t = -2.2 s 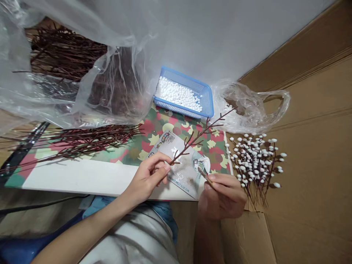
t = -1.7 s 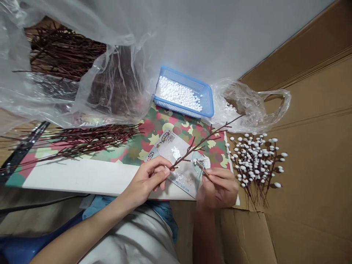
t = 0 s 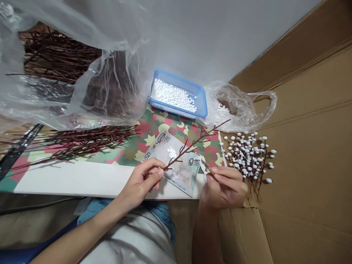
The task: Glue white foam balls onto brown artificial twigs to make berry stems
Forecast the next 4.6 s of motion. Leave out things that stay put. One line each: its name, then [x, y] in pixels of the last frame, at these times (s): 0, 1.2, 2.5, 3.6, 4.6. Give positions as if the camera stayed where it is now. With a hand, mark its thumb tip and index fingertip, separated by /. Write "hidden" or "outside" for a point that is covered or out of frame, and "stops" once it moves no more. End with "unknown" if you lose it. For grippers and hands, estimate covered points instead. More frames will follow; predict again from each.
brown branched artificial twig: [178, 157] [176, 163] [176, 168] [176, 168] [177, 171]
small brown cardboard glue scrap: [208, 169] [209, 165] [225, 167] stops
left hand: [166, 169]/[166, 172] [161, 175]/[163, 178] [160, 180]/[161, 182] stops
right hand: [209, 170]/[215, 178] [212, 169]/[220, 176] [226, 173]/[234, 175] [228, 173]/[238, 181] [229, 172]/[239, 180]

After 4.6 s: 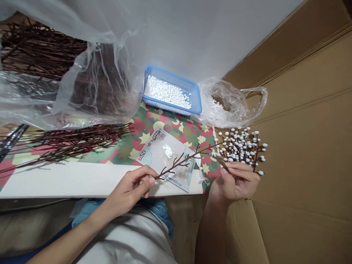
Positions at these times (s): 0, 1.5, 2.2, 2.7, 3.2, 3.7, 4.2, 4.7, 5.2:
brown branched artificial twig: [172, 167] [172, 170] [172, 172] [172, 173] [171, 174] [171, 174] [170, 168] [164, 164] [156, 152]
small brown cardboard glue scrap: [221, 161] [225, 158] [223, 159] [224, 161] [224, 161] [230, 164] [229, 162] [229, 162] [203, 163]
left hand: [156, 177]/[158, 181] [155, 180]/[156, 184] [156, 181]/[155, 186] [156, 182]/[156, 188] [156, 183]/[156, 187] [155, 185]/[155, 189] [152, 181]/[151, 187] [151, 178]/[150, 180] [145, 168]/[146, 170]
right hand: [222, 166]/[231, 173] [225, 164]/[234, 170] [224, 166]/[232, 171] [224, 167]/[232, 172] [225, 168]/[232, 174] [229, 170]/[239, 178] [226, 167]/[232, 169] [227, 171]/[233, 173] [206, 167]/[210, 169]

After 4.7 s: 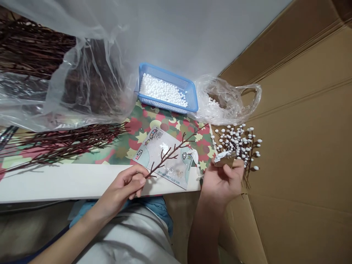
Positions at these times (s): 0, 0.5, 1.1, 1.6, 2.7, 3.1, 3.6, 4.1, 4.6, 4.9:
brown branched artificial twig: [161, 163] [153, 151] [150, 119] [150, 55] outside [273, 18] [276, 30] [263, 42] [256, 50] [256, 47]
small brown cardboard glue scrap: [224, 158] [200, 160] [181, 172] stops
white foam ball: hidden hidden hidden hidden [240, 63] [269, 68] [263, 72] [257, 70] [249, 73] [255, 67]
left hand: [148, 177]/[147, 179] [142, 167]/[143, 169] [148, 145]/[148, 141] [142, 97]/[140, 108] [262, 38]/[242, 59] [243, 54]/[237, 66] [244, 59]/[235, 73] [237, 68]/[229, 78] [233, 76]/[227, 82] [244, 68]/[232, 75]
right hand: [223, 167]/[229, 169] [203, 164]/[207, 165] [201, 128]/[200, 132] [207, 98]/[209, 97] [230, 83]/[267, 44] [272, 69]/[280, 63] [266, 74]/[275, 71] [256, 74]/[270, 69] [248, 77]/[261, 75] [255, 73]/[270, 66]

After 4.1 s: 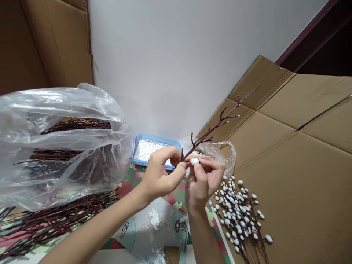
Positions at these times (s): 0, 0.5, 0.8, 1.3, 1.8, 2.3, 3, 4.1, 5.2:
brown branched artificial twig: [190, 151] [190, 154] [190, 151] [173, 142] [167, 132] [171, 139] [181, 150] [182, 152] [183, 152]
white foam ball: [195, 161] [192, 162] [194, 159] [178, 157] [167, 150] [170, 156] [177, 170] [180, 171] [181, 172]
left hand: [183, 162]/[178, 169] [183, 164]/[178, 171] [187, 161]/[183, 164] [175, 146]/[173, 154] [168, 139]/[168, 147] [175, 144]/[173, 153] [183, 155]/[177, 166] [186, 156]/[180, 166] [185, 158]/[180, 165]
right hand: [196, 163]/[199, 163] [193, 163]/[196, 165] [196, 161]/[199, 161] [185, 161]/[188, 156] [159, 150]/[162, 148] [172, 138]/[173, 144] [191, 157]/[194, 157] stops

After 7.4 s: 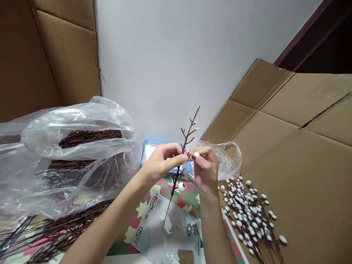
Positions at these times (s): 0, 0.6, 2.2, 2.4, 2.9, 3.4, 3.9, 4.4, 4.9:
brown branched artificial twig: [180, 163] [183, 162] [172, 151] [179, 159] [185, 164] [186, 163] [186, 164] [184, 164] [185, 157]
white foam ball: [182, 186] [183, 187] [171, 177] [180, 184] [183, 191] hidden hidden hidden [182, 173]
white foam ball: [196, 155] [196, 159] [182, 148] [191, 155] [198, 162] [197, 166] [197, 168] [195, 168] [194, 162]
white foam ball: hidden hidden hidden hidden [195, 154] [198, 160] [198, 162] [196, 162] [194, 155]
left hand: [191, 155]/[179, 162] [196, 160]/[182, 164] [180, 150]/[175, 154] [187, 156]/[181, 160] [193, 162]/[186, 166] [196, 163]/[184, 168] [194, 166]/[184, 169] [193, 166]/[184, 170] [190, 160]/[184, 166]
right hand: [194, 156]/[193, 158] [195, 161]/[195, 164] [170, 148]/[170, 150] [183, 146]/[184, 146] [197, 156]/[199, 155] [199, 160]/[199, 159] [199, 162]/[200, 163] [197, 163]/[197, 164] [266, 181]/[258, 178]

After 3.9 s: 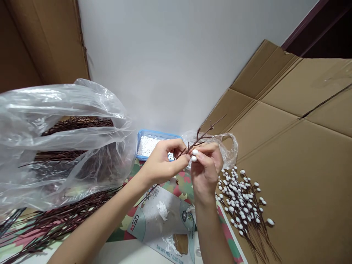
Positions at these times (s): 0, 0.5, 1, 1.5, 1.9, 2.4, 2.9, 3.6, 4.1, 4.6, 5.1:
brown branched artificial twig: [181, 155] [180, 155] [181, 147] [181, 148] [173, 143] [173, 140] [176, 151] [167, 150] [141, 155] [147, 155] [166, 157]
grey glue gun packaging card: [161, 221] [161, 221] [161, 221] [161, 221] [161, 221] [151, 216] [145, 226] stops
white foam ball: hidden hidden [177, 164] [177, 165] [169, 175] [168, 173] [181, 170] [174, 171] [123, 192] [128, 191] [159, 190]
white foam ball: hidden hidden hidden hidden [172, 159] [171, 157] hidden hidden [144, 174] [147, 177] [167, 175]
white foam ball: [194, 158] [191, 159] [190, 152] [191, 153] [184, 146] [184, 144] [188, 142] [176, 143] [143, 150] [152, 156] hidden
white foam ball: [195, 153] [193, 153] [191, 146] [191, 146] [183, 139] [182, 137] [185, 138] [174, 139] [144, 141] [152, 148] hidden
left hand: [191, 156]/[180, 160] [189, 157]/[180, 161] [186, 151]/[180, 157] [186, 152]/[179, 157] [179, 146]/[169, 151] [180, 144]/[170, 150] [185, 142]/[179, 150] [172, 131]/[170, 135] [153, 131]/[150, 137] [162, 135]/[156, 142] [180, 145]/[171, 152]
right hand: [196, 152]/[197, 153] [194, 154]/[194, 154] [266, 171]/[257, 168] [208, 236]/[208, 243] [208, 218]/[207, 225] [186, 192]/[189, 203] [168, 194]/[165, 196] [158, 199]/[159, 209] [164, 144]/[167, 143] [170, 135]/[171, 139] [188, 145]/[190, 145]

